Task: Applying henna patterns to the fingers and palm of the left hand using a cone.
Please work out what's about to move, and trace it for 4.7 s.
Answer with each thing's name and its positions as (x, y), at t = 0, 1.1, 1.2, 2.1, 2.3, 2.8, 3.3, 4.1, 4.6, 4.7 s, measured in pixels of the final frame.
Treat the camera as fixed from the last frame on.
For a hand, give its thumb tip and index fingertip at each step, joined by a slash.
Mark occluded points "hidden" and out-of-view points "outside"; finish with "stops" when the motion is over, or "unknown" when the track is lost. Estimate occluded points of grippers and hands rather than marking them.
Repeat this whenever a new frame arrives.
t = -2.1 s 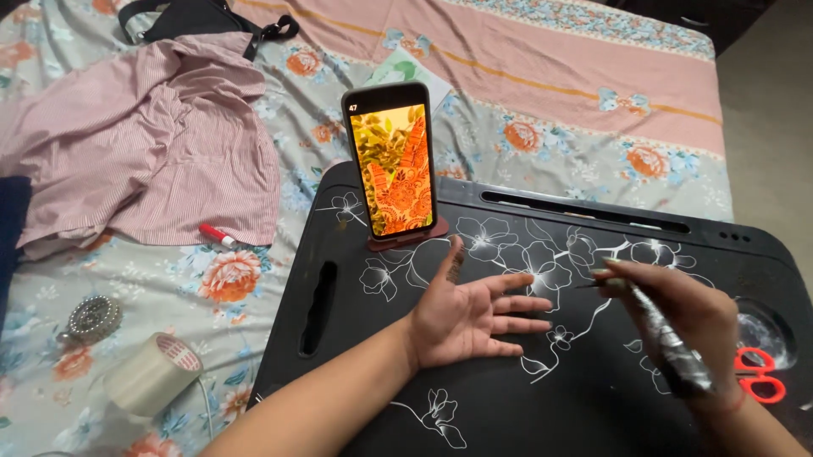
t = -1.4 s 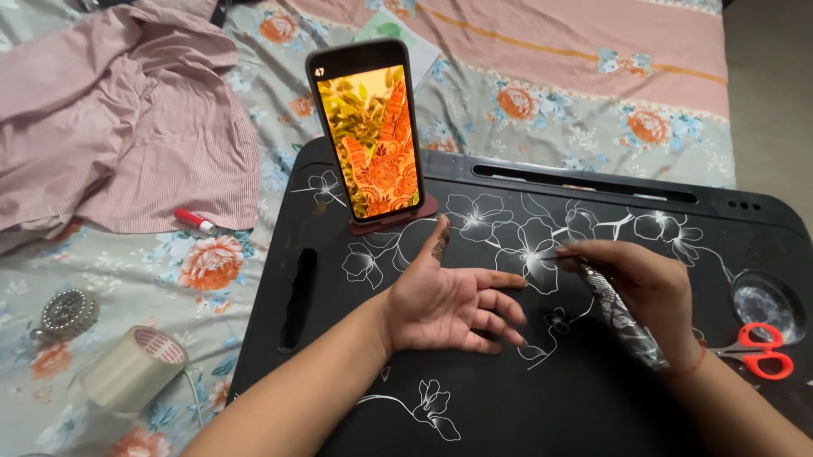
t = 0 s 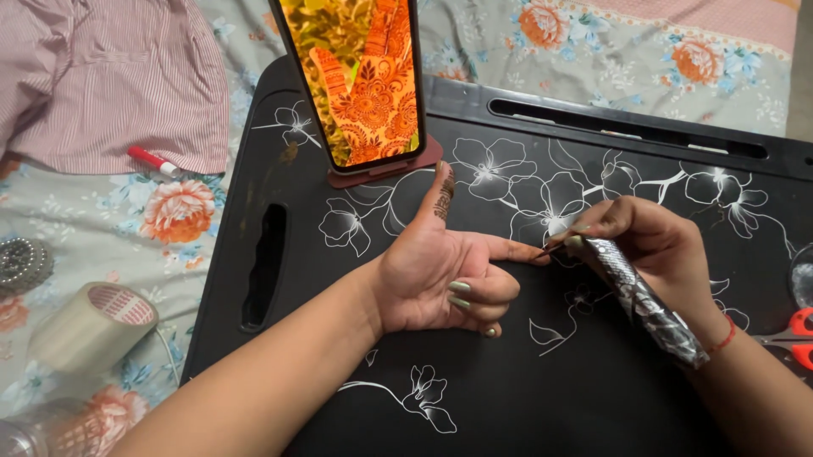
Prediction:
silver foil henna cone: (642, 300) (646, 285) (653, 289) (637, 295) (637, 293) (751, 289) (770, 290) (790, 292) outside outside
right hand: (585, 257)/(599, 240) (593, 237)/(603, 225) (591, 241)/(606, 231) (582, 250)/(596, 238) (583, 248)/(598, 233) (671, 226)/(681, 219) outside outside/(806, 256) outside (789, 266)/(778, 266)

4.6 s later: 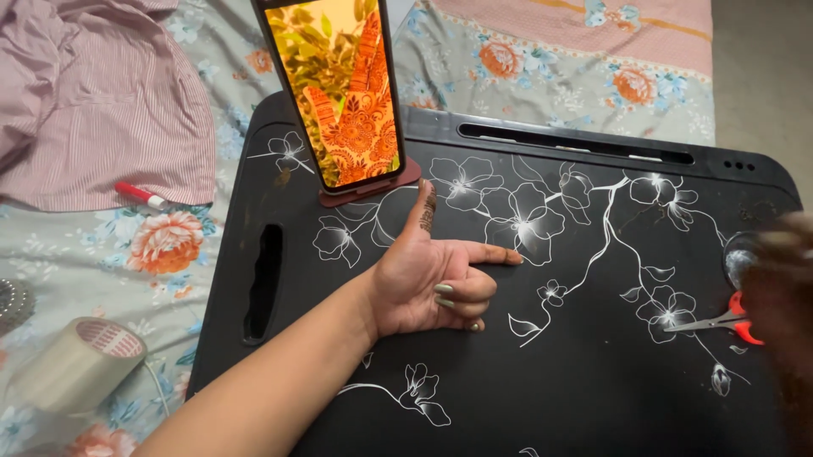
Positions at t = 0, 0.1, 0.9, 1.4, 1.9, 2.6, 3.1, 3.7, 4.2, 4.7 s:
silver foil henna cone: (746, 250) (753, 243) (614, 298) (598, 290) (592, 294) (598, 292) (597, 287) (605, 278) (599, 291) (598, 291)
right hand: (811, 234)/(797, 235) (706, 243)/(698, 243) (552, 256)/(553, 242) (545, 253)/(547, 237) (537, 258)/(541, 242) (539, 248)/(548, 242) (542, 247)/(544, 234) (545, 238)/(551, 229) (537, 253)/(545, 243) (536, 253)/(547, 242)

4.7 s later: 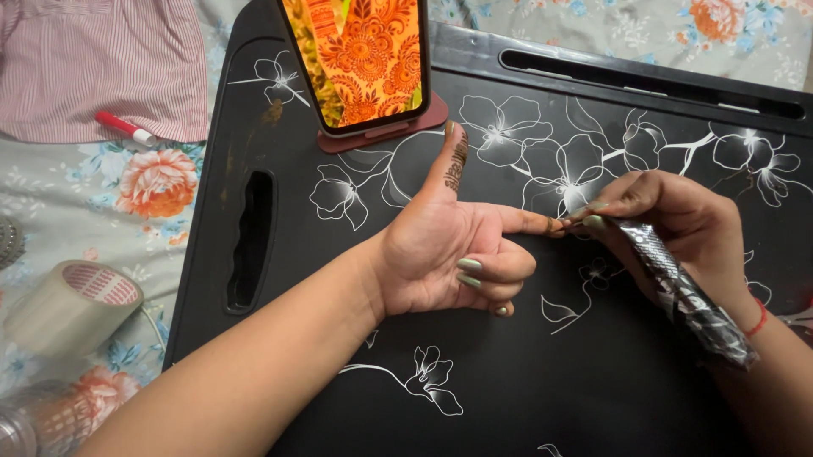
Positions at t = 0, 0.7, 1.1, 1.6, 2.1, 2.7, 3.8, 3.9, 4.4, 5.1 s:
silver foil henna cone: (677, 287) (679, 285) (679, 281) (680, 281) (678, 277) (678, 276) (673, 306) (671, 306) (673, 308) (658, 303)
right hand: (595, 232)/(612, 220) (599, 227)/(611, 217) (604, 227)/(611, 212) (605, 223)/(610, 210) (605, 219)/(612, 208) (604, 217)/(613, 206) (610, 236)/(631, 231) (610, 238)/(631, 231) (611, 236)/(629, 229) (597, 234)/(620, 227)

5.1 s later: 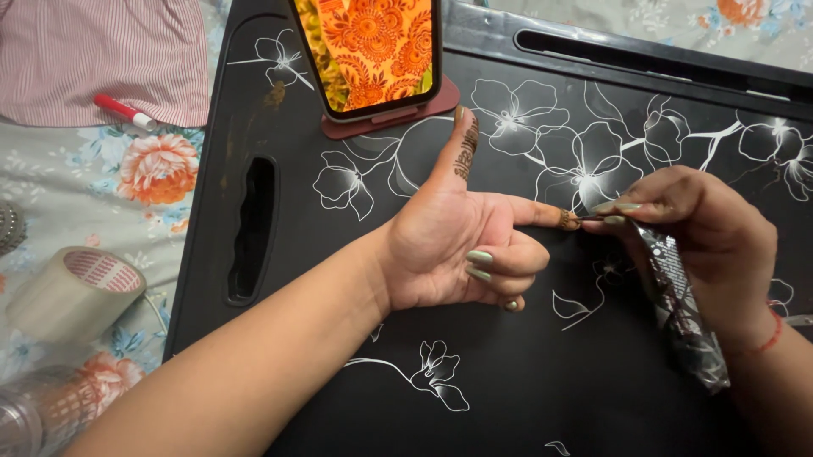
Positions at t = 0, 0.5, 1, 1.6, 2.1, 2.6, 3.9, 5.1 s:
silver foil henna cone: (677, 297) (701, 290) (697, 288) (693, 290) (695, 283) (690, 286) (729, 302) (678, 310)
right hand: (614, 224)/(638, 218) (634, 225)/(650, 206) (625, 222)/(640, 207) (623, 224)/(637, 205) (629, 214)/(640, 198) (621, 216)/(638, 206) (642, 243)/(649, 221) (624, 238)/(644, 232)

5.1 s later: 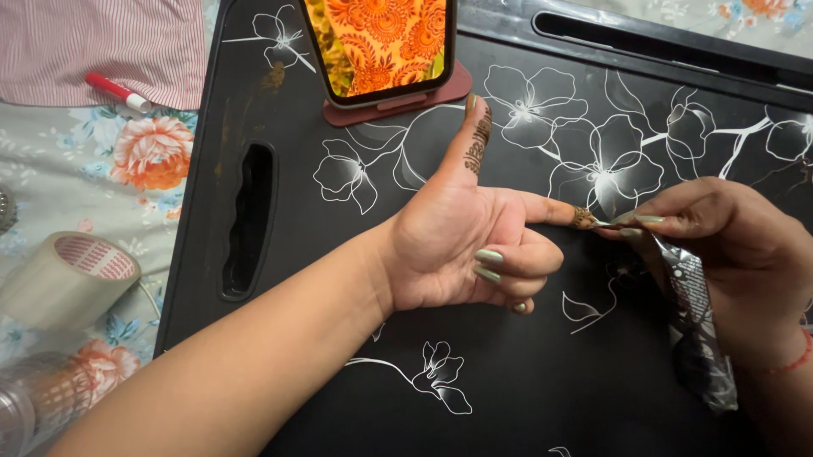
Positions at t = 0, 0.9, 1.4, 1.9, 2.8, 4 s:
silver foil henna cone: (692, 311) (687, 311) (693, 306) (679, 308) (676, 309) outside
left hand: (471, 94)/(605, 228) (470, 95)/(605, 232) (469, 97)/(591, 222) (471, 96)/(597, 224) (470, 101)/(594, 224) (484, 130)/(610, 197)
right hand: (637, 237)/(658, 231) (632, 233)/(657, 226) (627, 230)/(655, 220) (623, 241)/(656, 230) (621, 234)/(657, 236) outside/(775, 188)

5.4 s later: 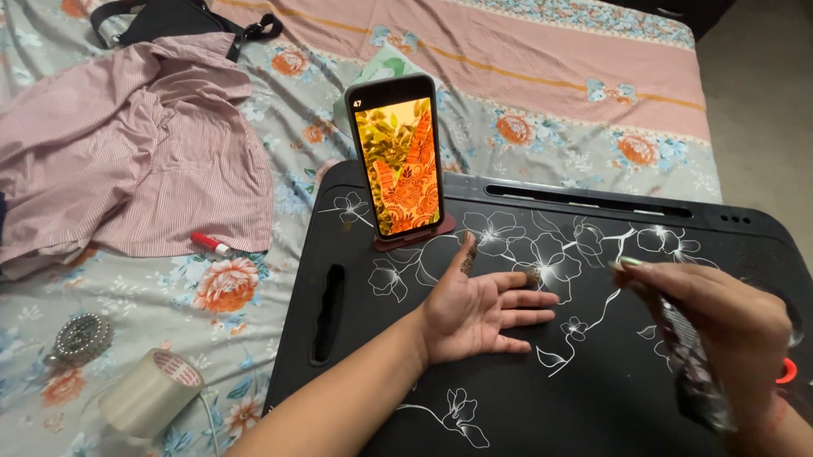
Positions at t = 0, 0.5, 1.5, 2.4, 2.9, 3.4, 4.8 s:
silver foil henna cone: (686, 355) (652, 336) (603, 290) (589, 296) (577, 294) (567, 289) (567, 293)
left hand: (468, 230)/(531, 278) (469, 222)/(540, 285) (462, 211)/(542, 273) stops
right hand: (638, 288)/(631, 257) (599, 288)/(597, 266) (558, 266)/(550, 254) (548, 267)/(545, 258) (548, 263)/(548, 259) (549, 258)/(550, 253) (550, 262)/(550, 260)

